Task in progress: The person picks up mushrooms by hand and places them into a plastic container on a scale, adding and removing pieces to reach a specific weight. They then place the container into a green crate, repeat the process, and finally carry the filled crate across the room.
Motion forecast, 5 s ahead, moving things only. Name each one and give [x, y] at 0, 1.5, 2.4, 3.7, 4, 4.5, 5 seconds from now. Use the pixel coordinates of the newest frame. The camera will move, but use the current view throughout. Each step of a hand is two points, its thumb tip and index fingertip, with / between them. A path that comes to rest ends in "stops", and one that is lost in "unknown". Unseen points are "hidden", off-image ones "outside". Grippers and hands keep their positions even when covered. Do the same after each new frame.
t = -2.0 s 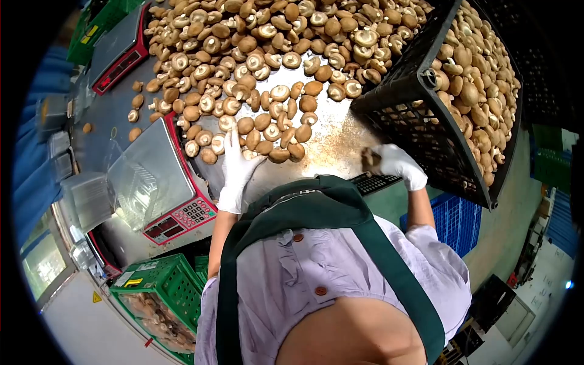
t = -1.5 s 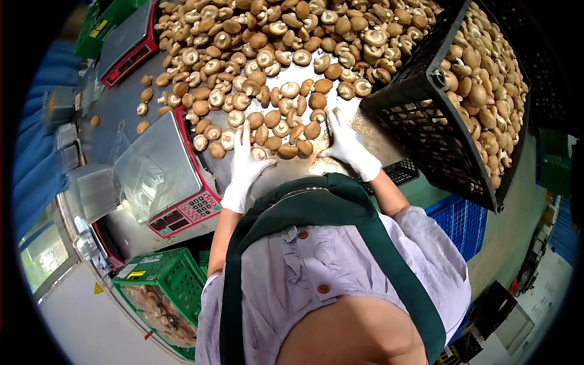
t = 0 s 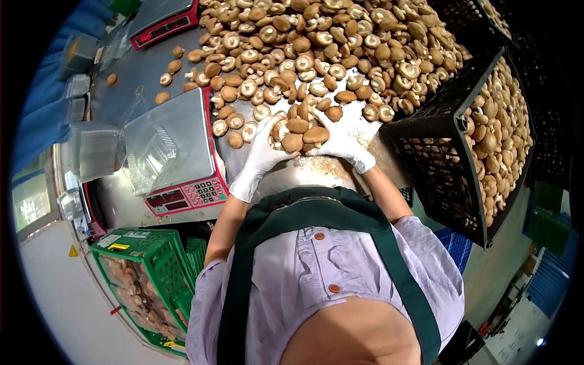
handful of brown mushrooms: [299, 132] [144, 162] [145, 162] [150, 157] stops
brown shiitake mushroom: hidden hidden hidden [132, 136] [146, 122] [250, 123] [379, 181]
left hand: [297, 153]/[283, 115] [114, 188]/[109, 181] [134, 183]/[129, 175] [121, 185]/[115, 179] [120, 185]/[113, 179] [117, 185]/[110, 179] [114, 179]/[109, 174]
right hand: [308, 155]/[308, 109] [169, 149]/[162, 117] [152, 170]/[140, 162] [135, 146]/[135, 128] [145, 119]/[148, 114] [247, 107]/[242, 113] [384, 172]/[378, 174]

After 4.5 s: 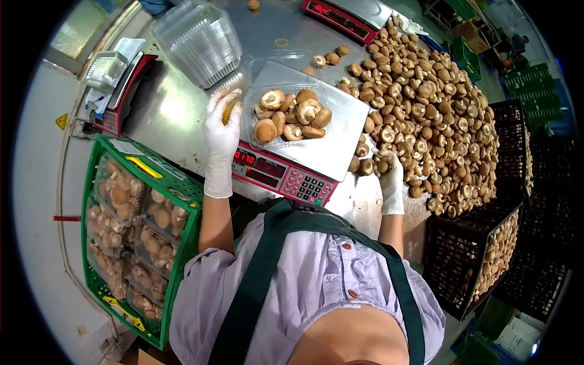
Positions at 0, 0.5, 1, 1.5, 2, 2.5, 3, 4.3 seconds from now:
brown shiitake mushroom: [383, 164] [411, 251] hidden hidden hidden hidden hidden hidden
left hand: [237, 107]/[237, 93] [236, 98]/[234, 87] [237, 97]/[237, 85] [267, 104]/[268, 88] [262, 107]/[269, 83] [252, 109]/[267, 93] [254, 106]/[265, 92] [238, 83]/[240, 68]
right hand: [390, 152]/[384, 153] [418, 247]/[412, 246] [423, 217]/[422, 218] [317, 126]/[328, 91] [307, 118]/[312, 92] [304, 133]/[307, 97] [320, 107]/[329, 80] [354, 117]/[351, 107]

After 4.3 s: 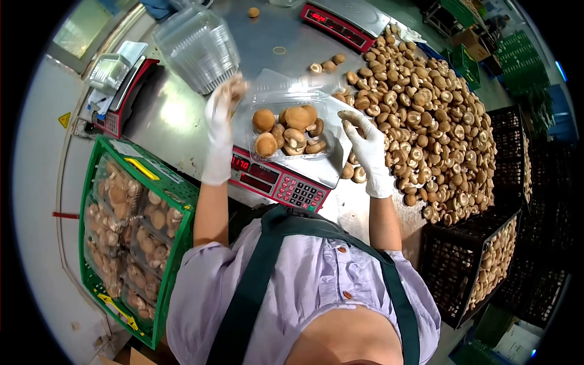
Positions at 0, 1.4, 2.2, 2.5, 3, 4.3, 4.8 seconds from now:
clear plastic clamshell container: [289, 126] [288, 200] [132, 283] [85, 301] [96, 287] hidden hidden
clear plastic clamshell container: hidden hidden hidden hidden hidden [271, 90] [294, 127]
handful of brown mushrooms: [289, 130] [286, 200] [133, 282] [85, 302] [96, 287] hidden hidden
left hand: [232, 90]/[235, 76] [253, 184]/[242, 174] [116, 285]/[112, 272] [75, 307]/[75, 307] [75, 220]/[69, 222] [271, 127]/[273, 122] [366, 171]/[370, 146]
right hand: [346, 124]/[343, 114] [332, 173]/[330, 167] [240, 243]/[234, 238] [259, 216]/[257, 215] [287, 199]/[284, 198] [372, 227]/[369, 224] [407, 217]/[421, 209]

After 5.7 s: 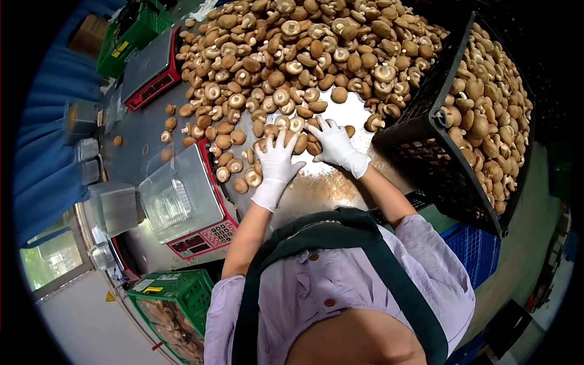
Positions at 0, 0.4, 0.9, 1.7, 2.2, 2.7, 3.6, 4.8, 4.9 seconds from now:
handful of brown mushrooms: hidden hidden hidden [276, 131] [273, 120] [271, 125] [205, 159] [171, 218] [171, 218]
small cluster of brown mushrooms: [297, 139] [293, 172] [300, 179] hidden hidden hidden hidden hidden hidden
left hand: [301, 164]/[296, 133] [295, 190]/[296, 174] [287, 205]/[263, 168] [279, 154]/[256, 114] [275, 144]/[247, 108] [275, 151]/[254, 116] [214, 178]/[186, 156] [146, 241]/[136, 234] [146, 242]/[136, 234]
right hand: [317, 159]/[308, 124] [317, 184]/[314, 149] [328, 194]/[335, 153] [283, 151]/[283, 108] [280, 141]/[278, 102] [280, 149]/[276, 109] [221, 187]/[210, 134] [234, 184]/[234, 167] [249, 182]/[250, 166]

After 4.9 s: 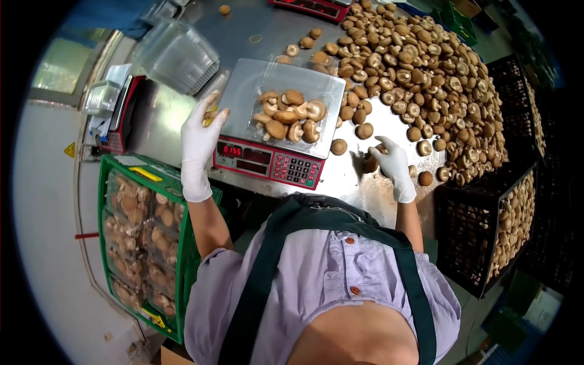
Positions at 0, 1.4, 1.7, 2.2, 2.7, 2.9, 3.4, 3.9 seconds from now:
clear plastic clamshell container: [292, 109] [301, 113] [299, 114] [301, 111] [297, 117] [301, 116] [304, 177] [226, 184]
handful of brown mushrooms: [289, 116] [301, 117] [299, 117] [299, 117] [298, 118] [302, 116] [305, 178] [226, 188]
left hand: [228, 113]/[218, 95] [278, 114]/[267, 95] [237, 70]/[234, 66] [240, 53]/[247, 50] [262, 143]/[261, 138] [264, 146]/[262, 141] [265, 170]/[256, 156] [217, 224]/[214, 203]
right hand: [370, 149]/[375, 139] [338, 118]/[332, 95] [384, 124]/[384, 109] [381, 133]/[375, 127] [336, 137]/[334, 133] [340, 141]/[340, 134] [350, 154]/[346, 148] [277, 219]/[274, 207]

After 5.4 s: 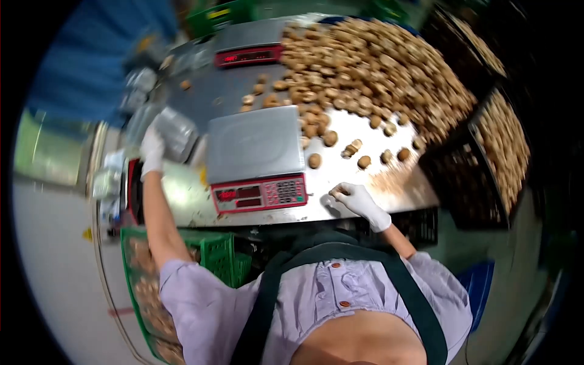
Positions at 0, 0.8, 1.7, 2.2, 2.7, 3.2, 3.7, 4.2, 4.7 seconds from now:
clear plastic clamshell container: [169, 132] [238, 134] [257, 138] stops
loose bunch of brown mushrooms: hidden hidden [385, 94] [377, 88] [372, 123] [371, 134] [369, 131] [371, 143] [363, 142]
left hand: [156, 132]/[152, 123] [238, 160]/[236, 158] [355, 145]/[347, 117] [371, 95]/[367, 68] [370, 133]/[373, 115] [369, 141]/[370, 122] [360, 113]/[363, 88] [357, 150]/[356, 137] [345, 132]/[340, 113]
right hand: [335, 194]/[333, 193] [388, 178]/[399, 164] [376, 125]/[376, 115] [386, 96]/[396, 74] [383, 130]/[383, 116] [390, 139]/[389, 132] [380, 114]/[386, 100] [383, 153]/[386, 139] [382, 116]/[385, 105]

